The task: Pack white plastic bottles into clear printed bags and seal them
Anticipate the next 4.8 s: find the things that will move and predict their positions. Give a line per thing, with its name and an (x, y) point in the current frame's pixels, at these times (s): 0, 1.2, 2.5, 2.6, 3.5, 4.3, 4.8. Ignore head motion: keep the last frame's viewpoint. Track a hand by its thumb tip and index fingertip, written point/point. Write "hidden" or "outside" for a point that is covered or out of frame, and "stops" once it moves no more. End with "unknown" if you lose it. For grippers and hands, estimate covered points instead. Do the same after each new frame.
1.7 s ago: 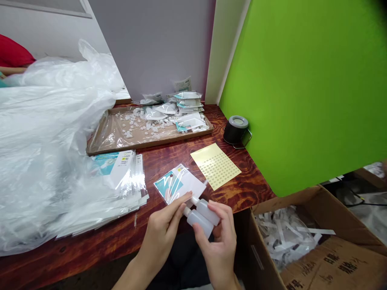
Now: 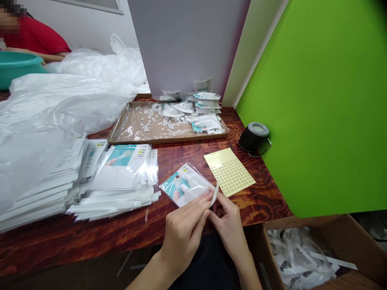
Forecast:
pair of white plastic bottles: (190, 193) hidden (182, 208) (181, 207) (181, 212) (199, 212) (197, 219)
clear printed bag: (186, 188) hidden (186, 204) (184, 204) (184, 212) (195, 205) (193, 212)
white adhesive backing strip: (215, 194) hidden (225, 230) (221, 222) (220, 205) (202, 164) (195, 168)
left hand: (206, 212)/(217, 202) (189, 217)/(202, 194) (183, 177)/(181, 182) (181, 177)/(179, 182) (175, 180)/(172, 188) (187, 184)/(183, 184) (175, 188)/(174, 185)

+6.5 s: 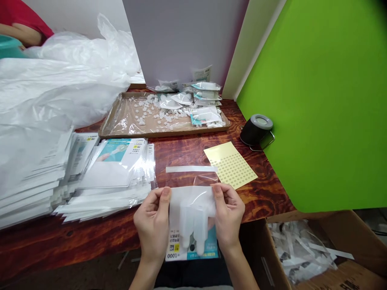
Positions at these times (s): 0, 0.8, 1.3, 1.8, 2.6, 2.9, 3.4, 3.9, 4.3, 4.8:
pair of white plastic bottles: (193, 228) (190, 178) hidden hidden hidden hidden hidden hidden hidden hidden
clear printed bag: (192, 219) (186, 176) (191, 198) (191, 190) (189, 191) (196, 192) (190, 199) (189, 195) (192, 197) (198, 187)
white adhesive backing strip: (192, 168) (181, 158) (191, 239) (193, 230) (187, 235) (199, 232) (189, 244) (190, 236) (195, 241) (188, 230)
left hand: (169, 190)/(171, 195) (159, 178)/(161, 177) (158, 230)/(178, 222) (166, 235)/(179, 219) (180, 175)/(179, 173) (181, 177)/(183, 179) (179, 180)/(175, 186) (174, 177)/(169, 182) (175, 176)/(174, 181) (180, 214)/(171, 233)
right hand: (216, 186)/(211, 192) (217, 170)/(216, 170) (215, 220)/(205, 219) (221, 229)/(207, 209) (202, 175)/(200, 173) (208, 176)/(206, 180) (211, 176)/(208, 183) (216, 171)/(214, 181) (213, 175)/(210, 184) (197, 228)/(189, 229)

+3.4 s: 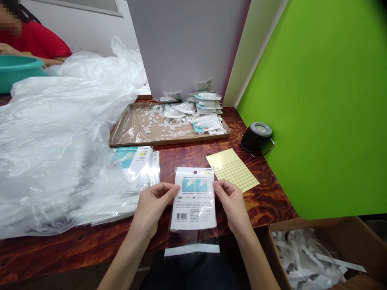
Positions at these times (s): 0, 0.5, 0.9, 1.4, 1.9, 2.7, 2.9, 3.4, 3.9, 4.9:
clear printed bag: (193, 205) (193, 200) (196, 202) (200, 193) (203, 195) (206, 190) (207, 191) (209, 190) (212, 192) (212, 199)
white adhesive backing strip: (192, 248) (194, 240) (198, 246) (191, 235) (201, 237) (234, 225) (235, 221) (237, 222) (213, 236) (331, 263)
left hand: (183, 186)/(179, 191) (178, 182)/(173, 188) (179, 181)/(178, 187) (184, 219)/(175, 238) (190, 220)/(179, 241) (201, 222)/(185, 242) (207, 226)/(189, 242) (207, 222)/(193, 237) (204, 218)/(196, 235) (186, 214)/(182, 214)
right hand: (213, 182)/(211, 189) (218, 177)/(216, 187) (215, 181)/(213, 189) (200, 233)/(193, 233) (189, 234)/(186, 237) (198, 235)/(196, 239) (202, 235)/(198, 239) (205, 235)/(203, 238) (216, 242)/(215, 248) (330, 262)/(324, 260)

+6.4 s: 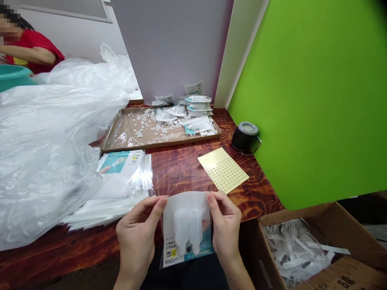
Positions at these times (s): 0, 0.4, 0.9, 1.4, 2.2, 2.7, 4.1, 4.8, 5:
pair of white plastic bottles: (188, 230) (188, 232) (184, 221) (184, 219) hidden hidden hidden hidden hidden
clear printed bag: (187, 227) (186, 228) (181, 214) (183, 212) (190, 199) (191, 199) (190, 195) stops
left hand: (166, 199)/(161, 198) (169, 200)/(166, 199) (161, 192)/(160, 190) (163, 193)/(162, 190) (162, 231)/(176, 223) (169, 225)/(178, 221) (175, 200)/(175, 212) (176, 201)/(176, 208) (175, 199)/(175, 208)
right hand: (209, 196)/(204, 200) (209, 195)/(207, 197) (200, 186)/(200, 189) (204, 185)/(201, 192) (212, 224)/(202, 222) (214, 220)/(206, 218) (182, 205)/(183, 210) stops

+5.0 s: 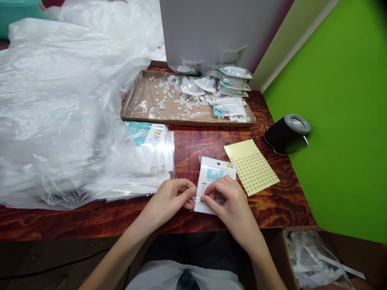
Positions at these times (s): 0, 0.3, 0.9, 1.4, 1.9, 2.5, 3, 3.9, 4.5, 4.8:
clear printed bag: (215, 185) (215, 185) (214, 184) (214, 184) (214, 183) (209, 183) (207, 192) (206, 207) (211, 209) (211, 209)
left hand: (200, 188)/(198, 197) (200, 189)/(197, 196) (198, 189)/(197, 195) (199, 191)/(197, 195) (198, 188)/(195, 195) (195, 196)/(185, 203) (230, 174)/(229, 177) (225, 180)/(220, 186) stops
right hand: (203, 194)/(206, 200) (204, 194)/(207, 200) (204, 195)/(209, 194) (204, 194)/(209, 194) (237, 202)/(236, 200) (236, 191)/(231, 193) (237, 192)/(229, 190) (239, 192)/(233, 185) (229, 258)/(220, 219) (234, 238)/(226, 204)

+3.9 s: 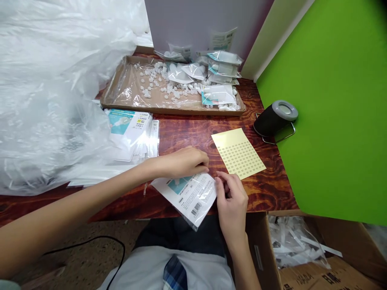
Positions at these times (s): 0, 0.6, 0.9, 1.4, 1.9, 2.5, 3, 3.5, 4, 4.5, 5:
clear printed bag: (187, 194) (192, 195) (192, 195) (190, 198) (191, 202) (193, 206) (193, 212) (191, 215) (193, 219) (197, 217) (195, 225)
left hand: (208, 168)/(204, 174) (210, 167)/(206, 173) (210, 168)/(206, 173) (211, 171)/(205, 174) (211, 174)/(206, 177) (204, 177)/(202, 180) (203, 183)/(201, 190) (205, 183)/(200, 187) (206, 191)/(199, 197) (200, 192)/(193, 200) (196, 199)/(193, 204)
right hand: (221, 179)/(216, 172) (204, 240)/(199, 204) (211, 222)/(207, 190) (210, 223)/(206, 196) (224, 195)/(230, 173) (220, 200)/(216, 203) (223, 197)/(221, 204) (225, 191)/(240, 167) (214, 199)/(208, 191) (213, 200)/(207, 182) (207, 185)/(204, 194)

